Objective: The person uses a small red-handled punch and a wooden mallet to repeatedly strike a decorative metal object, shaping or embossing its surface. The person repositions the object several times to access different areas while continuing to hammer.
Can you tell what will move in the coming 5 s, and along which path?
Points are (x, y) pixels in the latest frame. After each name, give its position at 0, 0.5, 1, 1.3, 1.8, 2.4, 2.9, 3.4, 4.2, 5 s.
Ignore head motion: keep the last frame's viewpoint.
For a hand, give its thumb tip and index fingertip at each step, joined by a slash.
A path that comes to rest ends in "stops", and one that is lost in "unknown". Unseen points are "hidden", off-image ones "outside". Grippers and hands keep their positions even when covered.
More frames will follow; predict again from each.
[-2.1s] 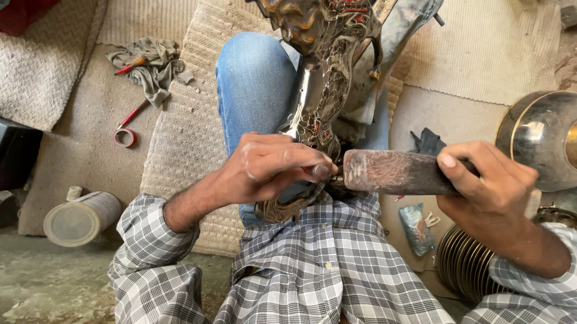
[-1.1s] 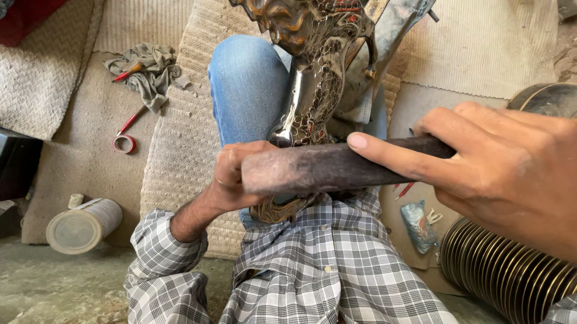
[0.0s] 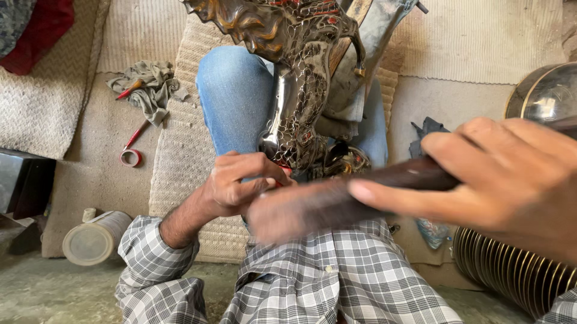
dark wooden mallet bar: (410, 180) (409, 192) (404, 198) (361, 162) (341, 156) (369, 171) (437, 168) (467, 188) (412, 174) (360, 124)
red-handled metal punch: (281, 176) (274, 186) (265, 198) (221, 199) (154, 183) (234, 151) (308, 161) (316, 170) (314, 168) (258, 150)
engraved metal horse statue: (302, 95) (302, 95) (302, 95) (301, 99) (288, 84) (298, 102) (298, 89) stops
left hand: (287, 191)/(275, 179) (277, 198)/(275, 181) (268, 199)/(270, 191) (240, 180)/(209, 195) (180, 168)/(138, 180) (248, 155)/(235, 139) (304, 164)/(325, 149) (302, 181)/(339, 161) (302, 163)/(328, 157) (272, 151)/(243, 138)
right hand: (411, 204)/(355, 190) (434, 196)/(382, 158) (401, 191)/(384, 175) (345, 192)/(348, 146) (319, 195)/(331, 160) (346, 199)/(351, 173) (406, 210)/(421, 167) (414, 184)/(480, 166) (429, 171)/(438, 164) (394, 134)/(367, 108)

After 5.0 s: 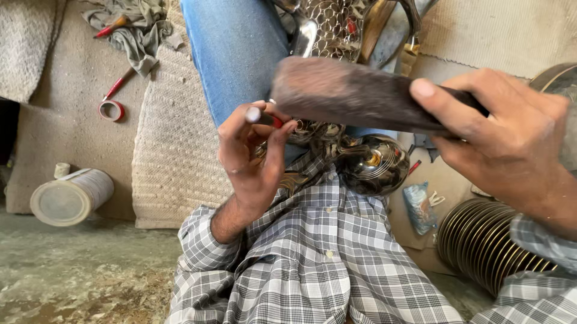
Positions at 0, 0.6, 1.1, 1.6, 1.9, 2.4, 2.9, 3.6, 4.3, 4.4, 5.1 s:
dark wooden mallet bar: (397, 103) (390, 114) (401, 107) (399, 131) (417, 135) (470, 175) (415, 143) (445, 121) (396, 108) (395, 104) (385, 91)
red-handled metal punch: (270, 120) hidden hidden hidden (307, 133) (329, 152) (331, 114) (336, 121) (315, 114) (311, 111) (249, 132)
left hand: (284, 123)/(255, 104) (280, 150)/(253, 129) (286, 127)/(277, 115) (293, 133)/(297, 120) (304, 135)/(317, 120) (299, 145)/(336, 142) (318, 130)/(346, 101) (320, 132)/(353, 104) (304, 118)/(326, 88) (301, 120)/(316, 90) (281, 133)/(253, 119)
right hand: (430, 119)/(418, 86) (447, 137)/(403, 113) (457, 130)/(398, 88) (449, 135)/(391, 135) (437, 142)/(434, 118) (432, 155)/(432, 139) (408, 149)/(452, 136) (417, 141)/(453, 111) (413, 130)/(430, 87) (412, 129)/(426, 83) (439, 115)/(424, 67)

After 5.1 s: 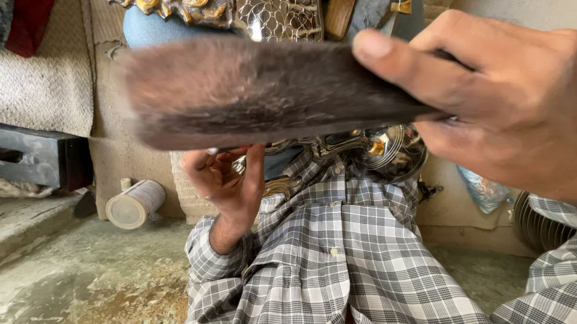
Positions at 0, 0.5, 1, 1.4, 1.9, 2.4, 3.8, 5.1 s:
dark wooden mallet bar: (334, 88) (360, 57) (504, 57) (398, 107) (436, 122) (422, 108) (320, 170) (330, 158)
red-handled metal punch: (219, 149) (263, 113) (290, 119) (306, 117) (319, 135) (208, 132) hidden hidden
left hand: (258, 142)/(217, 138) (276, 125)/(257, 94) (289, 131)/(292, 100) (299, 129)/(315, 102) (302, 146)/(333, 119) (235, 131)/(200, 109) (287, 152)/(267, 149) (270, 174)/(275, 152)
right hand: (418, 99)/(357, 58) (414, 89)/(361, 30) (442, 95)/(479, 15) (423, 137)/(425, 80) (424, 153)/(452, 111) (419, 141)/(445, 90) (386, 169)/(280, 155) (378, 175)/(289, 158)

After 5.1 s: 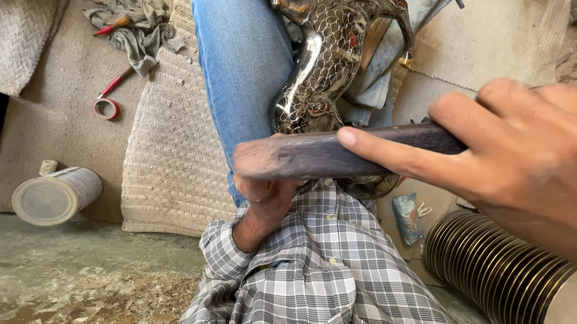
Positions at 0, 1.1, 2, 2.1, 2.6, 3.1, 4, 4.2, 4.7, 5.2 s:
dark wooden mallet bar: (388, 151) (393, 172) (420, 169) (410, 158) (420, 160) (437, 168) (401, 159) (401, 140) (406, 145) (407, 144)
red-handled metal punch: hidden (278, 149) (276, 149) (292, 138) (285, 139) (271, 156) hidden hidden hidden (319, 137)
left hand: (287, 172)/(290, 153) (305, 180)/(289, 147) (274, 167)/(278, 149) (266, 169)/(276, 148) (281, 156)/(265, 144) (292, 150)/(274, 146) (297, 156)/(284, 143) (294, 144)/(286, 136) (304, 142)/(317, 131) (315, 143)/(325, 128)
right hand: (419, 171)/(358, 144) (419, 180)/(358, 155) (422, 187)/(349, 171) (425, 176)/(354, 162) (424, 176)/(366, 160) (423, 170)/(356, 170) (449, 159)/(414, 127) (431, 152)/(412, 120) (431, 141)/(440, 122) (413, 150)/(422, 121)

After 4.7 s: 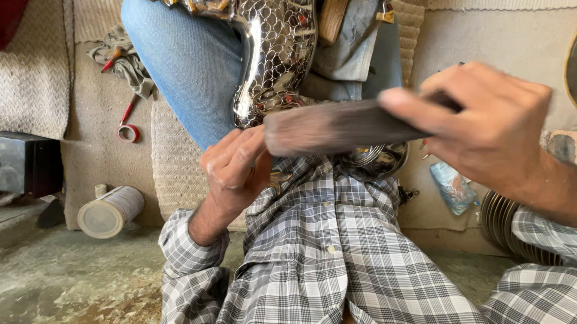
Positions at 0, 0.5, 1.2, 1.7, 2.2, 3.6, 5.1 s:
dark wooden mallet bar: (379, 121) (385, 118) (410, 90) (434, 86) (450, 120) (359, 77) (294, 109)
red-handled metal punch: hidden (284, 130) (270, 98) (265, 112) (291, 144) (245, 144) (211, 181)
left hand: (273, 138)/(274, 127) (284, 137)/(285, 121) (273, 110)/(286, 98) (270, 124)/(271, 88) (280, 154)/(311, 125) (247, 145)/(247, 120) (232, 174)/(191, 177)
right hand: (418, 109)/(401, 92) (401, 121)/(390, 91) (404, 142)/(429, 76) (393, 150)/(411, 116) (396, 142)/(416, 124) (376, 117)/(367, 59) (369, 117)/(285, 95)

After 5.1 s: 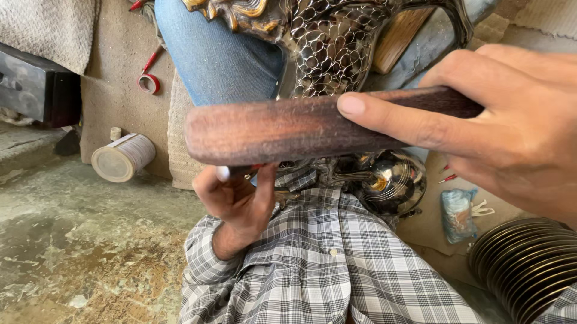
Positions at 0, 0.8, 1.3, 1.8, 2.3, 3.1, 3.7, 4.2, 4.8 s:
dark wooden mallet bar: (361, 123) (375, 150) (505, 137) (472, 210) (436, 223) (464, 250) (392, 194) (403, 169) (443, 125)
red-handled metal punch: (248, 168) (292, 155) (325, 144) (350, 161) (348, 182) (343, 179) (342, 169) (333, 147) (279, 135)
left hand: (268, 163)/(230, 163) (268, 164)/(258, 154) (324, 153)/(348, 126) (329, 178)/(374, 155) (328, 189)/(370, 184) (325, 182)/(368, 178) (316, 164)/(352, 166) (311, 151)/(348, 127) (295, 142)/(279, 118)
right hand: (438, 150)/(360, 112) (448, 164)/(382, 129) (435, 214)/(459, 166) (409, 245)/(441, 207) (374, 240)/(413, 208) (394, 251)/(418, 224) (388, 234)/(409, 209) (415, 220)/(455, 172) (427, 205)/(450, 123)

